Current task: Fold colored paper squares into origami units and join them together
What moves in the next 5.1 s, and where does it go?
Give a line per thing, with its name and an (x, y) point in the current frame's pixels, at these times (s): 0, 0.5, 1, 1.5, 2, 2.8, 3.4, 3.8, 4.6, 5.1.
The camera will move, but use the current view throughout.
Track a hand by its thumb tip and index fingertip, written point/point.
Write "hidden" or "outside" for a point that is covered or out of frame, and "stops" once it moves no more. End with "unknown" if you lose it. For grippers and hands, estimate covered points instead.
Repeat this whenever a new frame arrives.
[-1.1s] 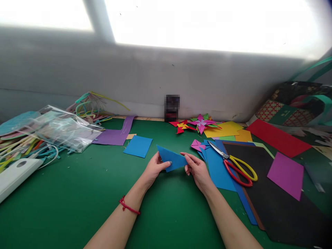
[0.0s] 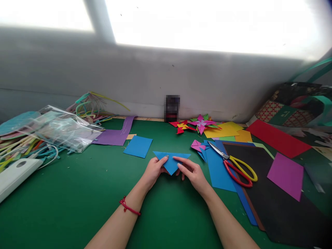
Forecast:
left hand: (169, 156)/(172, 160) (170, 158)/(174, 155) (172, 160)/(177, 157) (171, 159)/(176, 156) (172, 162)/(176, 156) (174, 161)/(176, 156) (174, 161)/(176, 158) (172, 157)/(175, 159) (175, 161)/(174, 162) (175, 161)/(173, 161)
right hand: (181, 166)/(175, 158) (180, 169)/(174, 163) (178, 167)/(177, 167) (178, 165)/(177, 166) (179, 164)/(179, 169) (181, 162)/(181, 163) (180, 162)/(185, 167) (179, 163)/(185, 169) stops

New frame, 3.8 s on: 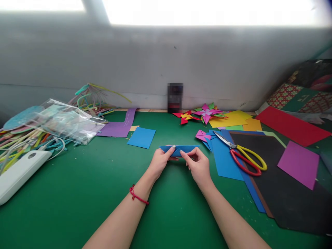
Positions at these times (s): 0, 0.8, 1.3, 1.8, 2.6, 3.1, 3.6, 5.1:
right hand: (184, 153)/(189, 158) (184, 152)/(190, 159) (184, 153)/(189, 159) (182, 152)/(184, 155) (181, 154)/(180, 165) (182, 153)/(181, 165) (182, 153)/(182, 167) (182, 153)/(178, 166)

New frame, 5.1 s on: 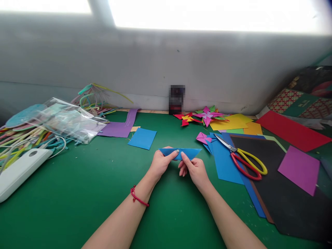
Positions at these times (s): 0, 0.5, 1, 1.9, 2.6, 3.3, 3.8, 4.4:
left hand: (179, 151)/(177, 155) (180, 152)/(180, 151) (183, 155)/(179, 170) (181, 154)/(179, 171) (183, 156)/(182, 168) (181, 154)/(181, 166) (183, 156)/(182, 166) (183, 160)/(181, 167)
right hand: (183, 155)/(179, 168) (183, 155)/(181, 166) (184, 154)/(184, 169) (185, 154)/(182, 168) (188, 153)/(187, 170) (186, 155)/(184, 165) (186, 153)/(188, 171) (184, 154)/(188, 172)

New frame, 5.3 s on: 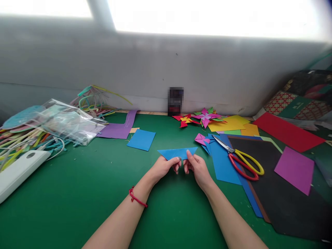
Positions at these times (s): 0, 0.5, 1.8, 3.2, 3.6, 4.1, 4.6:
left hand: (180, 158)/(180, 166) (181, 158)/(181, 167) (183, 158)/(184, 170) (179, 152)/(181, 167) (180, 154)/(181, 168) (183, 159)/(182, 172) (181, 156)/(183, 175)
right hand: (188, 153)/(185, 164) (187, 154)/(186, 168) (185, 154)/(188, 170) (188, 153)/(185, 164) (185, 154)/(184, 168) (184, 155)/(185, 172) (185, 155)/(186, 171)

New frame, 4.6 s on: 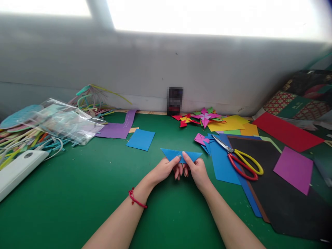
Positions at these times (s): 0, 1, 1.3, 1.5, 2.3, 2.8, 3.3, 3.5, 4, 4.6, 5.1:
folded blue paper triangle: (181, 156) (180, 154) (181, 155) (183, 156) (184, 167) (184, 170) (180, 160) (179, 163) (177, 165) (176, 165) (176, 162)
left hand: (180, 156)/(182, 175) (176, 151)/(182, 171) (180, 153)/(183, 172) (162, 144)/(179, 156) (184, 162)/(180, 169) (183, 164)/(179, 171) (180, 155)/(178, 163) (180, 155)/(178, 165) (179, 153)/(176, 165) (175, 152)/(172, 162) (172, 148)/(170, 161)
right hand: (184, 155)/(186, 171) (184, 155)/(185, 167) (185, 154)/(186, 168) (189, 154)/(195, 169) (187, 153)/(186, 163) (186, 155)/(185, 167) (183, 156)/(184, 168) (181, 157)/(180, 169) (180, 162)/(182, 172) (180, 160)/(186, 173) (183, 157)/(185, 166)

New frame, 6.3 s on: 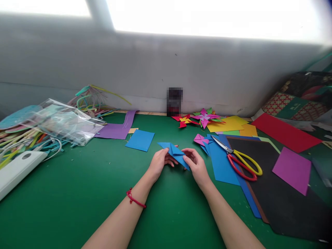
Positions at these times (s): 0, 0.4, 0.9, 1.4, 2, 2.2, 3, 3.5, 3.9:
folded blue paper triangle: (176, 154) (177, 154) (185, 158) (183, 155) (184, 150) (184, 151) (185, 152) (186, 155) (188, 155)
left hand: (169, 147)/(177, 148) (174, 150)/(179, 155) (177, 153)/(180, 163) (174, 152)/(176, 145) (177, 155)/(179, 146) (179, 156)/(180, 144) (179, 156)/(182, 142) (180, 157)/(184, 148) (179, 156)/(184, 154)
right hand: (184, 156)/(183, 152) (184, 155)/(183, 154) (190, 154)/(193, 158) (193, 151)/(189, 154) (188, 153)/(185, 155) (183, 156)/(180, 156) (187, 154)/(182, 152) (184, 157)/(181, 156) (184, 156)/(184, 154)

